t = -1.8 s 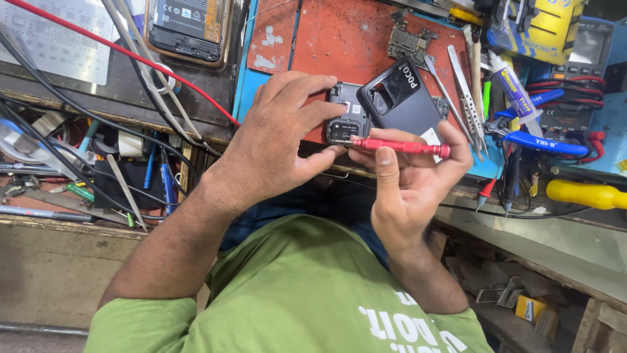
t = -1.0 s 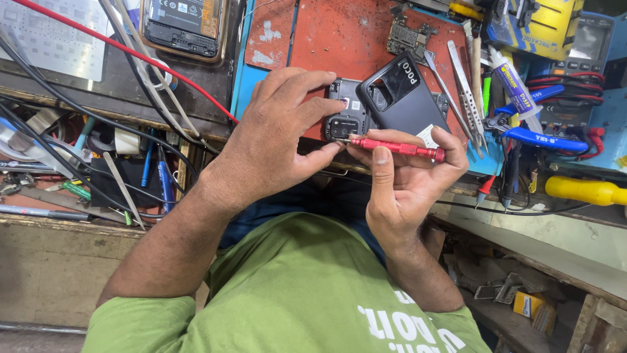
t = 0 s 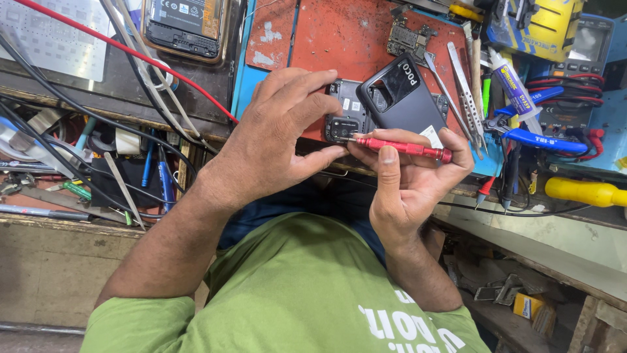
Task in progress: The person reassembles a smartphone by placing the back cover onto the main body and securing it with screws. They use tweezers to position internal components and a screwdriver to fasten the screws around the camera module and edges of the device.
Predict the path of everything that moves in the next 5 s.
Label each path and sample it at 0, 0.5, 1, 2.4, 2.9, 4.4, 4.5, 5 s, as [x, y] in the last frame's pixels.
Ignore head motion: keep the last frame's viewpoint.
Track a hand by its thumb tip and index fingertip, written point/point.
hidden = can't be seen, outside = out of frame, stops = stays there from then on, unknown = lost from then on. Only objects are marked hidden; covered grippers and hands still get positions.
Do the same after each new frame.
red precision screwdriver: [399, 148] [400, 149] [401, 152] [357, 137] [357, 136] [364, 143] [362, 145] [420, 76]
left hand: [337, 154]/[334, 110] [335, 149]/[330, 132] [335, 148]/[328, 134] [330, 149]/[333, 117] [332, 150]/[325, 122] [329, 149]/[329, 124] stops
right hand: [387, 149]/[435, 134] [388, 150]/[440, 137] [384, 152]/[437, 141] [340, 152]/[368, 111] [348, 143]/[363, 107] [342, 149]/[373, 118] [339, 149]/[372, 116] [384, 88]/[440, 53]

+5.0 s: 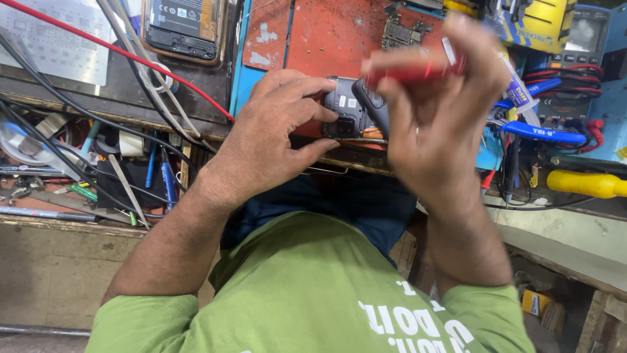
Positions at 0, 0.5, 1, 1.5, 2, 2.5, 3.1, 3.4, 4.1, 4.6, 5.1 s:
red precision screwdriver: [411, 72] [366, 20] [449, 85] [411, 132] [409, 134] [410, 138] [416, 115] [404, 103] [406, 95] [397, 100] [355, 17]
left hand: [332, 149]/[328, 119] [331, 150]/[329, 121] [337, 151]/[332, 115] [340, 142]/[334, 121] [339, 142]/[335, 130] [342, 145]/[336, 109] [343, 150]/[334, 70] [342, 152]/[340, 105] [343, 149]/[337, 116] [343, 149]/[337, 115] [341, 148]/[331, 116]
right hand: [378, 85]/[430, 48] [357, 30]/outside [420, 93]/[511, 54] [389, 135]/[458, 113] [386, 138]/[454, 116] [392, 137]/[462, 122] [396, 118]/[453, 94] [381, 113]/[433, 74] [374, 105]/[421, 50] [373, 105]/[412, 61] [344, 38]/outside

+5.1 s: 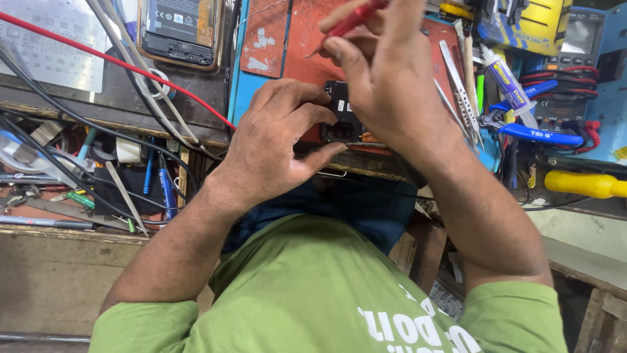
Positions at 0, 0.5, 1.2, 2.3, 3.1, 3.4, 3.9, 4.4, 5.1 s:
red precision screwdriver: [351, 21] [391, 51] [394, 117] [391, 119] [375, 120] [357, 98] [349, 106] [415, 122] [453, 163]
black POCO back cover: [408, 169] [408, 169] [408, 169] [408, 169] [408, 169] [408, 169] [408, 169] [408, 169] [391, 128]
smartphone main body: [343, 113] [344, 114] [344, 107] [341, 110] [338, 110] [338, 109] [338, 111] [349, 110] [386, 118]
left hand: [340, 151]/[329, 119] [333, 128]/[312, 102] [328, 124]/[321, 109] [336, 145]/[326, 84] [336, 145]/[325, 84] [335, 146]/[321, 92] [336, 145]/[320, 96] [335, 142]/[318, 100] [355, 156]/[348, 60]
right hand: [340, 41]/outside [369, 66]/[429, 26] [378, 121]/[442, 92] [372, 122]/[428, 99] [352, 125]/[397, 98] [341, 108]/[368, 57] [341, 108]/[360, 67] [378, 124]/[428, 81] [397, 184]/[452, 121]

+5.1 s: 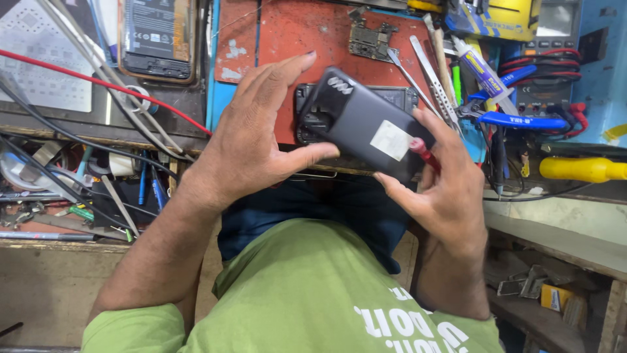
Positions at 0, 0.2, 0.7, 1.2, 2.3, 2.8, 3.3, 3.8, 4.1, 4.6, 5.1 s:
red precision screwdriver: [424, 153] [416, 128] [451, 37] [436, 45] stops
black POCO back cover: [364, 123] [354, 119] [362, 111] [356, 120] [370, 92] [357, 64] [354, 94] [350, 91] [335, 113] [339, 113] [324, 82]
smartphone main body: [353, 114] [354, 123] [364, 114] [359, 123] [372, 96] [357, 92] [356, 100] [351, 99] [330, 121] [335, 120] [320, 87]
left hand: [329, 154]/[307, 60] [327, 164]/[318, 58] [323, 154]/[333, 61] [325, 156]/[347, 64] [321, 98]/[325, 73] [308, 79]/[312, 33] [323, 100]/[328, 82] [332, 129]/[278, 33] [342, 153]/[321, 69] [340, 152]/[304, 59] [326, 102]/[260, 25]
right hand: [379, 178]/[426, 111] [385, 164]/[408, 84] [452, 68]/[454, 34] [386, 115]/[395, 76] [422, 107]/[425, 89] [407, 131]/[419, 100] [396, 119]/[405, 93] [390, 128]/[406, 111] [348, 190]/[375, 134] [357, 196]/[364, 129] [379, 160]/[373, 133]

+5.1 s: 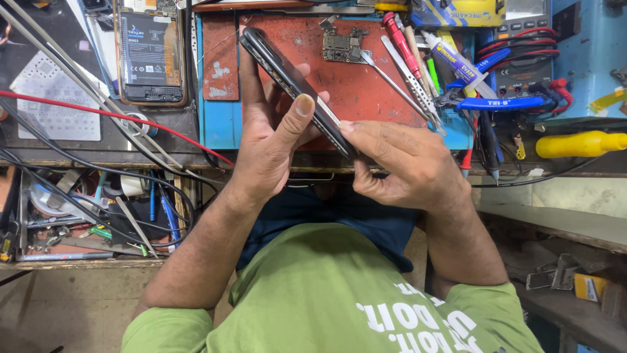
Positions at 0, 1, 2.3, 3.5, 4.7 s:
black POCO back cover: [304, 90] [303, 88] [324, 84] [308, 92] [359, 117]
smartphone main body: [298, 94] [296, 94] [320, 95] [309, 102] [359, 121]
left hand: [304, 106]/[245, 49] [314, 118]/[272, 43] [345, 144]/[276, 36] [307, 102]/[301, 75] [337, 147]/[337, 108]
right hand: [361, 153]/[346, 128] [352, 148]/[339, 119] [328, 126]/[314, 62] [347, 105]/[338, 81] [375, 128]/[393, 103]

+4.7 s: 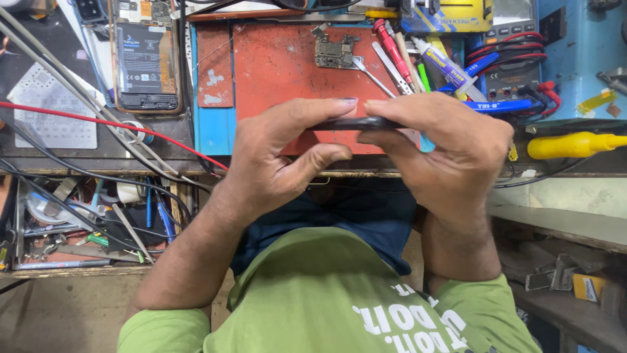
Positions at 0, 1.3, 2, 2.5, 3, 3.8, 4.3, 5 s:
black POCO back cover: [355, 121] [300, 101] [320, 110] [355, 107] [382, 105] [386, 102] [342, 92] [310, 93]
smartphone main body: [355, 125] [301, 108] [320, 114] [355, 110] [382, 109] [385, 108] [339, 105] [310, 99]
left hand: [333, 151]/[333, 113] [303, 116]/[284, 95] [320, 114]/[313, 101] [348, 114]/[342, 101] [365, 115]/[370, 90] [370, 110]/[372, 96] [327, 126]/[312, 90] [305, 105]/[301, 84]
right hand: [370, 131]/[387, 107] [331, 118]/[325, 88] [337, 120]/[340, 96] [366, 114]/[373, 96] [385, 117]/[389, 90] [393, 125]/[409, 99] [362, 126]/[380, 90] [334, 112]/[338, 86]

